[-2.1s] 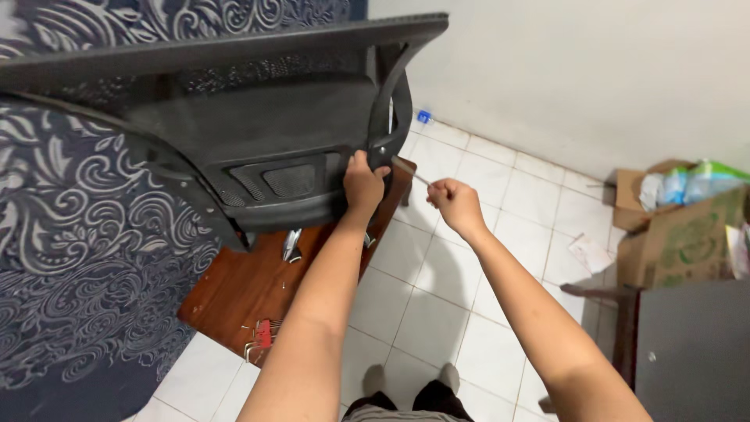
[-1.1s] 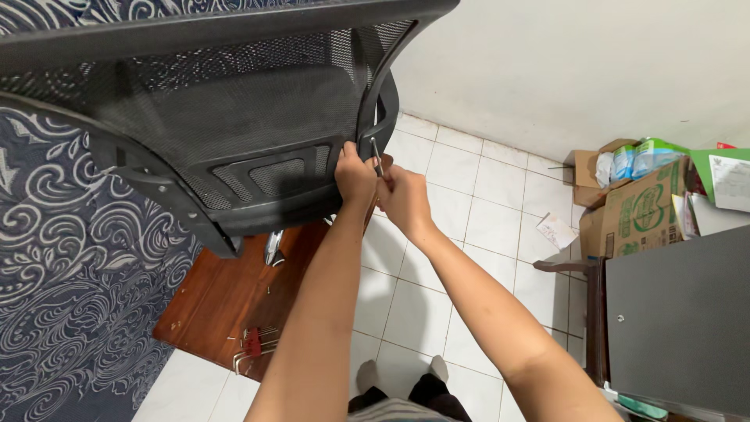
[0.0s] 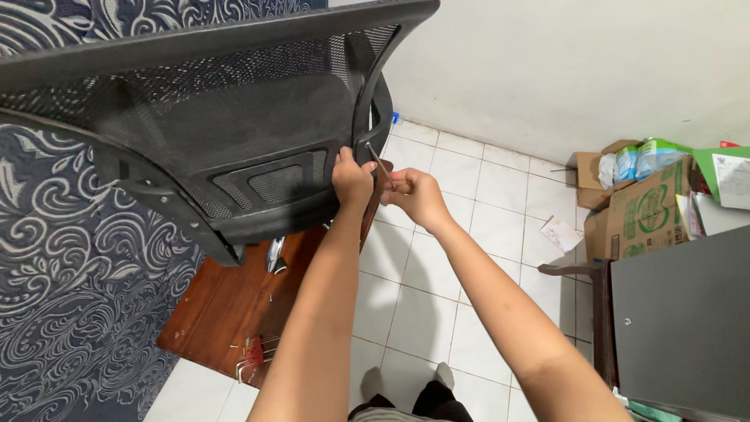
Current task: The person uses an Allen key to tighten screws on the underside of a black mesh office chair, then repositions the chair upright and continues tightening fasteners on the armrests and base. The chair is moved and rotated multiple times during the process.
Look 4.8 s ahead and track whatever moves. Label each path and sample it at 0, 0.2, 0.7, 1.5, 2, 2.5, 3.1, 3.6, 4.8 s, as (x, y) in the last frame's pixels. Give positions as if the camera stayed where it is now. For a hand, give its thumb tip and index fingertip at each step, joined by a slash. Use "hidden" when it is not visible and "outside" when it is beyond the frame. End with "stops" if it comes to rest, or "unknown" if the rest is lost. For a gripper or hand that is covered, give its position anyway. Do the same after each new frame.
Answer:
black mesh office chair: (248, 145) (249, 145) (248, 147) (248, 146) (249, 145) (249, 145) (250, 142) (247, 145) (260, 186)
long silver Allen key: (380, 164) (377, 161) (383, 164) (380, 164) (381, 166) (383, 169) (384, 165) (382, 187) (303, 388)
left hand: (373, 163)/(353, 155) (373, 162)/(354, 155) (373, 163)/(352, 154) (373, 165)/(353, 159) (373, 165)/(354, 161) (374, 167)/(353, 160) (375, 163)/(355, 157) (370, 182)/(347, 155) outside/(145, 421)
right hand: (382, 191)/(385, 178) (381, 194)/(385, 184) (406, 176)/(398, 174) (398, 179)/(395, 177) (398, 176)/(393, 177) (403, 185)/(397, 186) (396, 187)/(395, 189) (401, 205)/(391, 215) (293, 355)/(300, 357)

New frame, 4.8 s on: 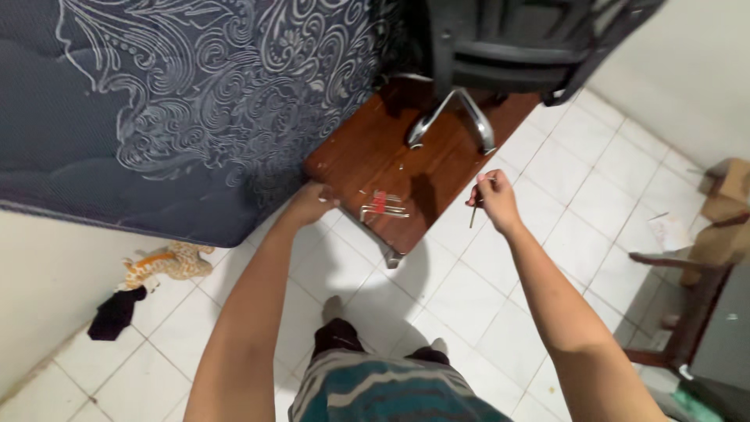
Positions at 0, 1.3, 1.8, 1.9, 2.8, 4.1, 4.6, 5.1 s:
black mesh office chair: (516, 29) (516, 29) (516, 29) (516, 29) outside outside outside outside
long silver Allen key: (476, 206) (410, 183) (472, 95) (478, 66) hidden hidden hidden (482, 2)
small silver screw: (362, 191) hidden hidden hidden outside outside outside (461, 2)
left hand: (336, 203)/(329, 191) (310, 203)/(305, 194) (338, 66)/(337, 50) (349, 45)/(351, 33) (447, 12)/outside (451, 5)/outside outside outside
right hand: (480, 174)/(481, 180) (382, 185)/(382, 180) (455, 100)/(459, 98) (456, 71)/(465, 69) outside outside outside (484, 4)/(486, 8)

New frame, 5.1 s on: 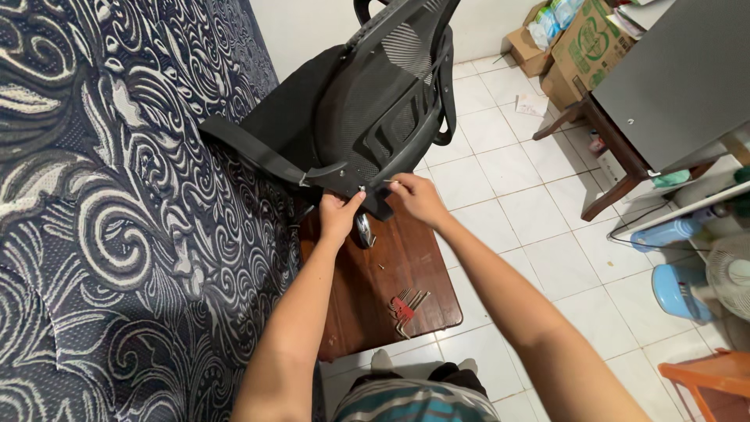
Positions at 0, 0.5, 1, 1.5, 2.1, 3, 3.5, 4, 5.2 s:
long silver Allen key: (389, 184) (402, 196) (386, 198) (383, 200) (381, 199) (384, 202) (387, 199) (384, 203) (390, 196)
right hand: (393, 185)/(392, 183) (419, 204)/(413, 212) (405, 210)/(404, 205) (398, 209)/(398, 208) (388, 218)/(388, 206) (408, 206)/(401, 208) (410, 214)/(404, 204) (399, 216)/(395, 209) (413, 199)/(411, 200)

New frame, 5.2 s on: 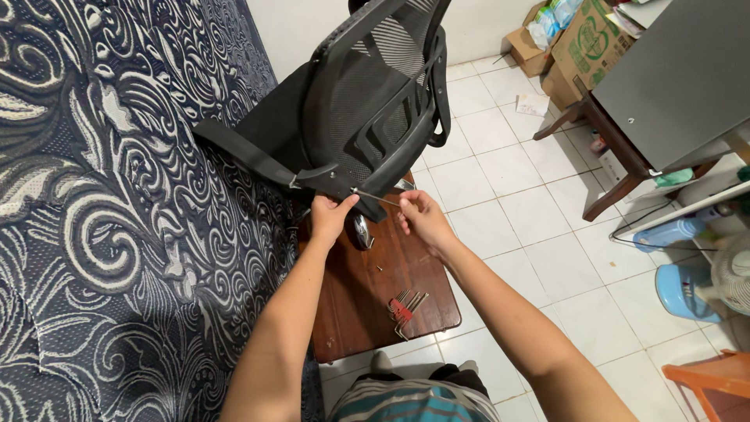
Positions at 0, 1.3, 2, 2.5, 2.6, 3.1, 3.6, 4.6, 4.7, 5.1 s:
black mesh office chair: (348, 107) (344, 110) (345, 106) (346, 109) (346, 108) (346, 109) (349, 111) (339, 118) stops
long silver Allen key: (380, 198) (372, 204) (374, 207) (372, 206) (373, 206) (370, 210) (373, 212) (368, 214) (368, 214) (377, 182)
left hand: (355, 197)/(347, 186) (350, 196)/(340, 182) (353, 197)/(344, 186) (353, 193)/(342, 185) (353, 194)/(343, 187) (343, 202)/(341, 186) (350, 206)/(342, 189) (348, 201)/(338, 191) (349, 201)/(335, 192) (348, 203)/(331, 193)
right hand: (402, 201)/(401, 202) (391, 215)/(390, 211) (400, 212)/(393, 217) (384, 231)/(388, 220) (385, 233)/(391, 222) (392, 214)/(383, 218) (387, 232)/(385, 222) (385, 225)/(379, 221) (385, 226)/(380, 226) (360, 205)/(374, 198)

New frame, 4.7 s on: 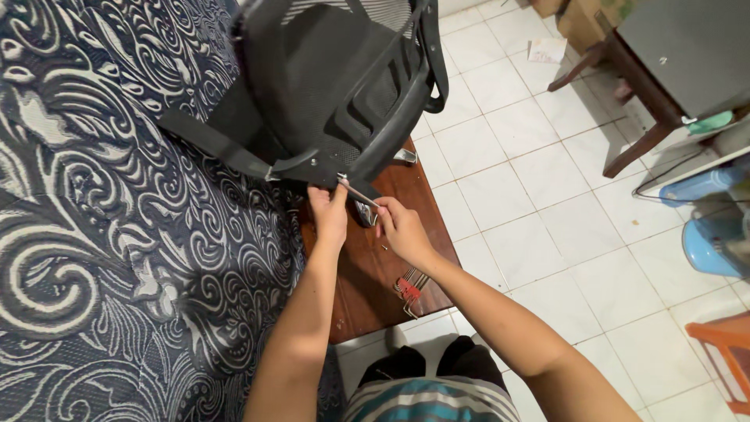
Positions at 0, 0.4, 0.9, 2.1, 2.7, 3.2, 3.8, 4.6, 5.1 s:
black mesh office chair: (330, 86) (330, 91) (335, 95) (319, 138) (315, 143) (313, 137) (320, 118) (311, 104) (314, 99)
long silver Allen key: (363, 196) (373, 159) (369, 134) (401, 136) (369, 138) (352, 136) (345, 132) (342, 138) (346, 160)
small silver screw: (341, 177) (340, 178) (345, 163) (355, 167) (335, 155) (327, 154) (327, 159) (318, 171) (321, 171)
left hand: (344, 180)/(328, 170) (343, 182)/(324, 171) (346, 172)/(315, 163) (324, 171)/(314, 149) (322, 163)/(316, 149) (322, 162)/(318, 146) (280, 176)/(309, 141) (274, 173)/(291, 145) (278, 171)/(286, 153)
right hand: (382, 208)/(377, 208) (355, 185)/(370, 176) (348, 164)/(364, 154) (362, 165)/(378, 155) (340, 155)/(361, 144) (331, 151)/(347, 146) (331, 158)/(346, 148) (320, 171)/(337, 155) (324, 171)/(341, 161)

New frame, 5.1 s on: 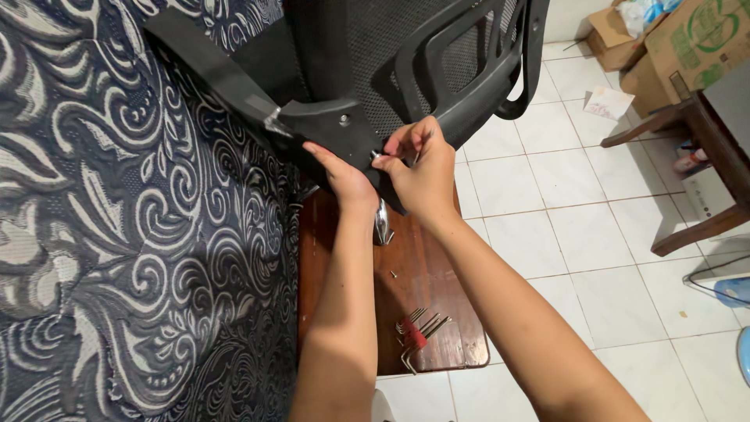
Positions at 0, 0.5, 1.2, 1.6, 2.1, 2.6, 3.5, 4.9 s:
long silver Allen key: (418, 147) (411, 139) (406, 147) (403, 192) (401, 178) (389, 186) stops
left hand: (307, 151)/(320, 134) (306, 158)/(333, 133) (360, 156)/(351, 147) (362, 152)/(353, 143) (364, 151)/(357, 142) (367, 154)/(359, 143) (361, 150)/(356, 143) (370, 158)/(362, 136)
right hand: (378, 158)/(413, 145) (373, 166)/(403, 157) (367, 171)/(409, 155) (437, 181)/(437, 191) (426, 190)/(434, 193) (406, 202)/(400, 211) (424, 202)/(406, 197) (397, 228)/(398, 218)

